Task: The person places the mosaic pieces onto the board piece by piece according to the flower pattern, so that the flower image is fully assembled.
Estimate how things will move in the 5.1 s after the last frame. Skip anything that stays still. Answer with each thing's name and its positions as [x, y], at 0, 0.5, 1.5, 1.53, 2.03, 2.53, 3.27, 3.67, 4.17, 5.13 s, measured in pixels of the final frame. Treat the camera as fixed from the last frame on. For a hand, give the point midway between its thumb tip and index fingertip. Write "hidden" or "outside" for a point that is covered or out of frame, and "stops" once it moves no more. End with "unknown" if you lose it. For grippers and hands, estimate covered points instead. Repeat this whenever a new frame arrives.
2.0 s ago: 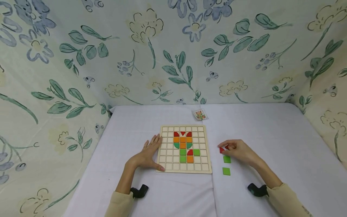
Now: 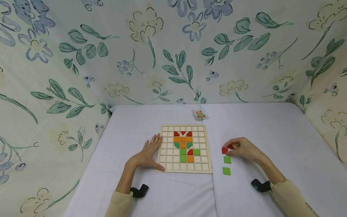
red quarter-circle tile: [224, 151] [224, 151] [208, 153] [207, 153] [199, 159] stops
right hand: [228, 152] [227, 152] [211, 154] [209, 155] [201, 160] [201, 160] [199, 160] [200, 159] [201, 159] [227, 162]

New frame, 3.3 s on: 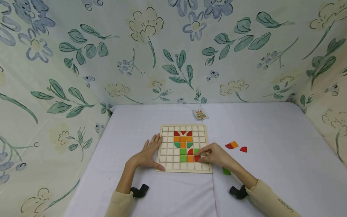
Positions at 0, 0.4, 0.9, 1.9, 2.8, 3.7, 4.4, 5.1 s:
green square tile: [227, 171] [227, 171] [227, 171] [227, 171] [227, 171] [227, 171] [225, 167] [223, 163]
right hand: [200, 160] [200, 159] [201, 159] [227, 162] [230, 162] [232, 171] [231, 169] [228, 165]

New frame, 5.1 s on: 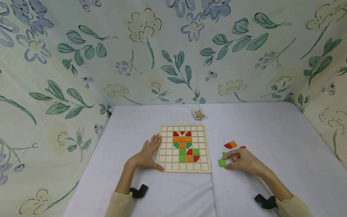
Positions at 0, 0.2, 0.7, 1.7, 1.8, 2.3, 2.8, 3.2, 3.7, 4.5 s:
green square tile: [222, 163] [220, 160] [204, 156] [184, 166] stops
right hand: [227, 165] [225, 162] [209, 157] [189, 169] [189, 169] [187, 169] [186, 168] [187, 167] [216, 153] [234, 147]

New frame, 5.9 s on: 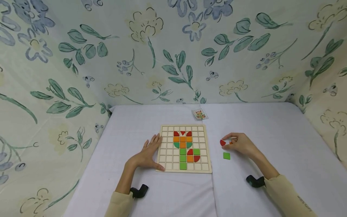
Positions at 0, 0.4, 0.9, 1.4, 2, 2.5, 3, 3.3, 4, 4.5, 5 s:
red quarter-circle tile: [223, 143] [223, 143] [224, 142] [225, 142] [224, 141] [222, 139] [202, 145] [187, 150] [178, 151] [177, 151] [175, 152]
right hand: [227, 144] [226, 143] [227, 143] [230, 143] [230, 142] [227, 140] [206, 147] [191, 153] [182, 153] stops

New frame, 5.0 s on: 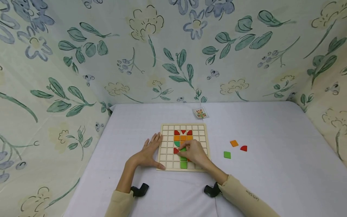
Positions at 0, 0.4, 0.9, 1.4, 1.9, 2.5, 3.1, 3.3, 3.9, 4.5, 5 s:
orange square tile: [234, 143] [234, 143] [234, 143] [234, 143] [234, 144] [232, 144] [227, 142] [224, 141] [205, 148] [181, 158] [178, 158]
right hand: [181, 153] [187, 151] [221, 143] [241, 144] [240, 144] [237, 145] [233, 143] [230, 143] [210, 149] [185, 160] [181, 160]

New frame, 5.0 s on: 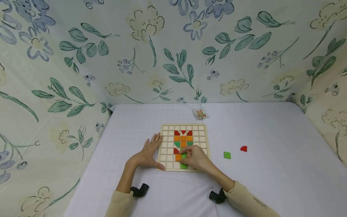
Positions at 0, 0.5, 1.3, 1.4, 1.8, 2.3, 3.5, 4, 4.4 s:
green square tile: [227, 155] [227, 155] [227, 155] [227, 155] [227, 155] [227, 155] [224, 153] [218, 147] [197, 147]
right hand: [182, 159] [181, 159] [191, 154] [196, 152] [219, 149] [233, 154] [231, 155] [223, 149] [201, 148]

